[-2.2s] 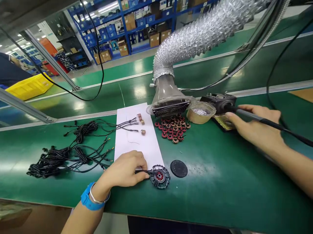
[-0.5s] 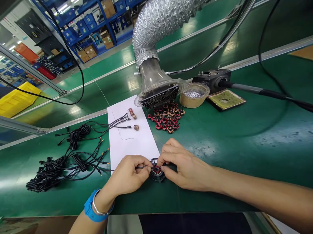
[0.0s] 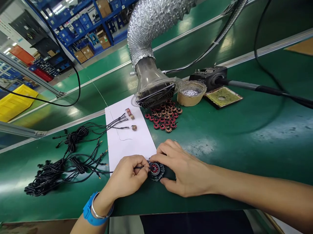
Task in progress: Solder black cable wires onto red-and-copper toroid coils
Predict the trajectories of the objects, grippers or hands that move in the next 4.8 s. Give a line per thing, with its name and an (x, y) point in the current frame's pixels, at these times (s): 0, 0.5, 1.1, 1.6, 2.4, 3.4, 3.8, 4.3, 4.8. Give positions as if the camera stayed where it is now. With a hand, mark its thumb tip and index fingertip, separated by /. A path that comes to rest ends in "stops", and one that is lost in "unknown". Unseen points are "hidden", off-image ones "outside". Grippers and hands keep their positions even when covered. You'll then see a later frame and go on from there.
right hand: (164, 177)/(156, 167) (163, 180)/(154, 168) (158, 178)/(153, 165) (158, 178)/(151, 165) (161, 177)/(149, 164) (161, 172)/(150, 159) (157, 178)/(152, 159) (157, 180)/(159, 167) (158, 196)/(164, 172)

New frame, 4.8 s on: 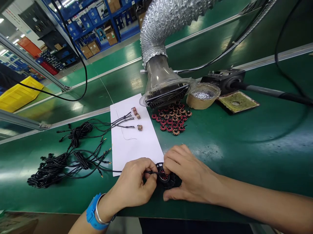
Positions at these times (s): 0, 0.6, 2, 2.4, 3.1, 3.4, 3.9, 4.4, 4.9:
round black housing with red toroid coil: (164, 176) (164, 180) (165, 179) (167, 181) (167, 169) (167, 170) stops
left hand: (152, 177)/(157, 177) (153, 179)/(159, 179) (153, 179)/(158, 179) (154, 184)/(157, 184) (155, 174)/(159, 174) (155, 170)/(157, 173) (154, 168)/(154, 173) (153, 170)/(155, 175) (151, 169)/(155, 173)
right hand: (163, 200)/(170, 175) (168, 172)/(167, 178) (180, 189)/(162, 179) (173, 194)/(162, 174) (164, 173)/(164, 163) (163, 174)/(163, 164) (162, 176)/(163, 163) (163, 180)/(163, 164) (164, 181)/(163, 162)

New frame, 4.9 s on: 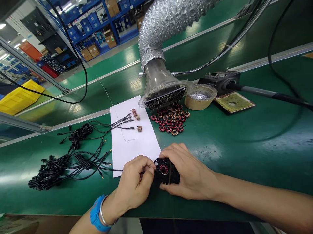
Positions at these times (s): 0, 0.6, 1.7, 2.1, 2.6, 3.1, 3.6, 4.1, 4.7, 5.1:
left hand: (150, 169)/(155, 173) (149, 172)/(155, 175) (152, 175)/(155, 177) (152, 176)/(155, 177) (156, 177)/(159, 179) (156, 179)/(159, 182) (157, 178)/(160, 179) (158, 178)/(162, 179) (159, 179)/(163, 180) (159, 179)/(162, 182)
right hand: (164, 181)/(162, 163) (165, 184)/(163, 164) (167, 187)/(162, 163) (169, 185)/(161, 163) (165, 169)/(165, 174) (167, 173)/(168, 182) (168, 170)/(170, 178) (168, 170)/(170, 179) (170, 172)/(169, 178) (173, 168)/(174, 175)

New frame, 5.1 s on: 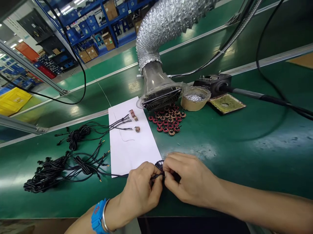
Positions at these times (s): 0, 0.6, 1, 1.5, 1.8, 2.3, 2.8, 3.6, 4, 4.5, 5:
round black housing with red toroid coil: (161, 168) (162, 168) (162, 167) (169, 176) (168, 176) (165, 177) (164, 176) (166, 177) (164, 172) (168, 174) (171, 177)
right hand: (171, 167)/(172, 174) (169, 170)/(171, 179) (170, 170)/(170, 177) (173, 164)/(175, 172) (206, 124)/(216, 129) (170, 174)/(172, 178) (168, 171)/(171, 179) (170, 171)/(171, 178) (170, 172)/(172, 182) (176, 168)/(178, 174) (234, 155)/(231, 150)

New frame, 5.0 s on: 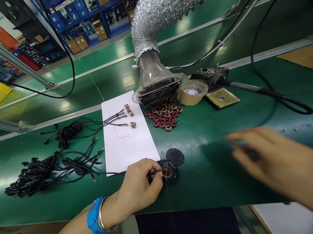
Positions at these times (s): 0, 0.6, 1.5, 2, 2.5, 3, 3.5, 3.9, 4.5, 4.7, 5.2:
round black housing with red toroid coil: (168, 173) (168, 177) (165, 170) (166, 173) (165, 170) (168, 172) (168, 172) (169, 173) (168, 169) (170, 171) (176, 173)
black cable: (114, 174) (114, 175) (115, 171) (115, 172) (116, 171) (117, 171) (117, 171) (118, 171) (118, 171) (118, 171) (121, 170)
left hand: (158, 174)/(162, 175) (159, 175)/(162, 178) (160, 175)/(166, 177) (160, 175)/(164, 177) (162, 175)/(165, 177) (162, 174)/(166, 175) (162, 175)/(167, 177) (163, 175)/(167, 178) (163, 176)/(168, 176) (163, 176)/(167, 177) (167, 175)/(170, 173)
right hand: (230, 149)/(227, 145) (171, 166)/(168, 172) (170, 170)/(171, 180) (171, 170)/(170, 176) (174, 167)/(173, 173) (173, 167)/(172, 173) (175, 169)/(175, 178) (174, 170)/(174, 178) (177, 168)/(176, 172) (179, 166)/(177, 170) (230, 151)/(233, 160)

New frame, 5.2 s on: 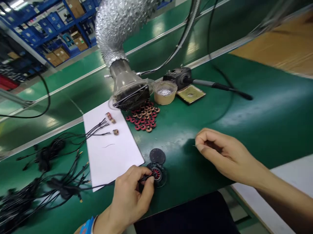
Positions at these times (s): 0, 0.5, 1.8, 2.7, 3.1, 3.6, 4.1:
left hand: (149, 179)/(152, 177) (151, 177)/(151, 177) (147, 177)/(152, 181) (149, 177)/(155, 179) (150, 180)/(156, 182) (148, 179)/(153, 179) (150, 178)/(155, 179)
right hand: (197, 145)/(200, 153) (212, 148)/(226, 150) (158, 169)/(157, 175) (159, 171)/(158, 177) (158, 172)/(161, 183) (162, 166)/(163, 175) (158, 172)/(159, 180)

